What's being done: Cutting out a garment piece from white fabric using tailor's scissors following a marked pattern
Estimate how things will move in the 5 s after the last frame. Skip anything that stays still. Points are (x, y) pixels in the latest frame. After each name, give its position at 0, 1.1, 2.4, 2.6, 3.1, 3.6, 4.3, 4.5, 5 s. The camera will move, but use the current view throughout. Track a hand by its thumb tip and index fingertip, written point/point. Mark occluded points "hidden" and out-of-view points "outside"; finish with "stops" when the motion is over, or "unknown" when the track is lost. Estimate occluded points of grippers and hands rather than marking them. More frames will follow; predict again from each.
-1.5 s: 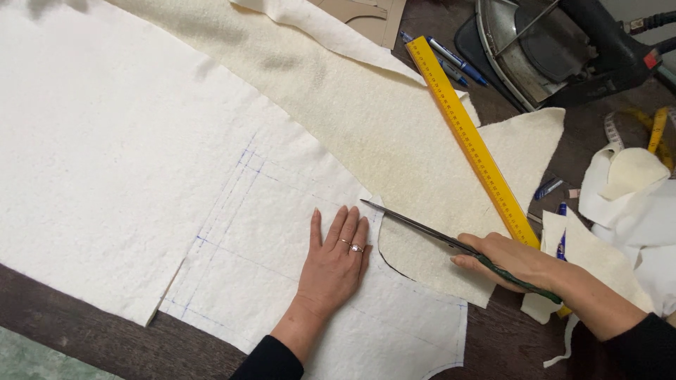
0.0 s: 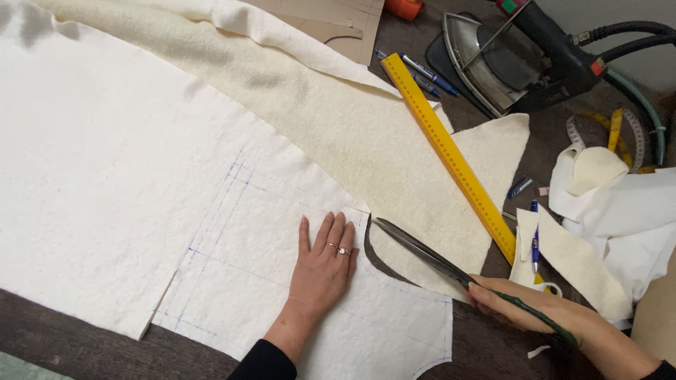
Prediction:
tailor's scissors with green handles: (467, 280) (463, 278) (446, 244) (444, 243) (442, 242) (442, 242) (432, 241) stops
right hand: (470, 288)/(482, 311) (463, 286)/(482, 311) (448, 257)/(457, 267) (444, 258)/(459, 265) (440, 255)/(462, 257) (439, 255)/(455, 261) (428, 253)/(447, 262) (429, 254)/(429, 246) (427, 254)/(448, 257)

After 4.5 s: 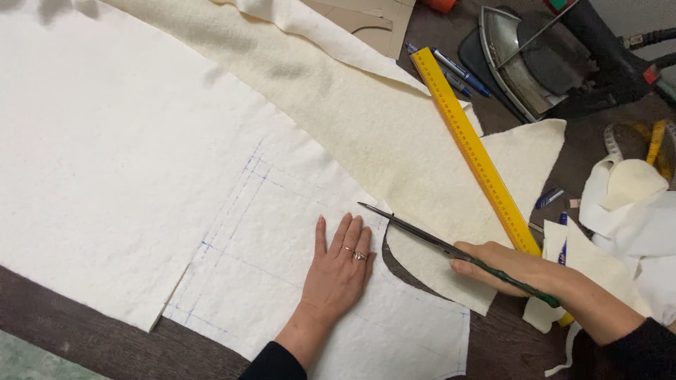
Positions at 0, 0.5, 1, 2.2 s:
tailor's scissors with green handles: (454, 251) (453, 251) (453, 250) (434, 236)
left hand: (374, 252)/(368, 228) (374, 252)/(368, 230) (346, 234)/(324, 196) (359, 224)/(303, 183)
right hand: (451, 267)/(449, 256) (448, 266)/(470, 271) (450, 267)/(465, 271) (431, 252)/(452, 257)

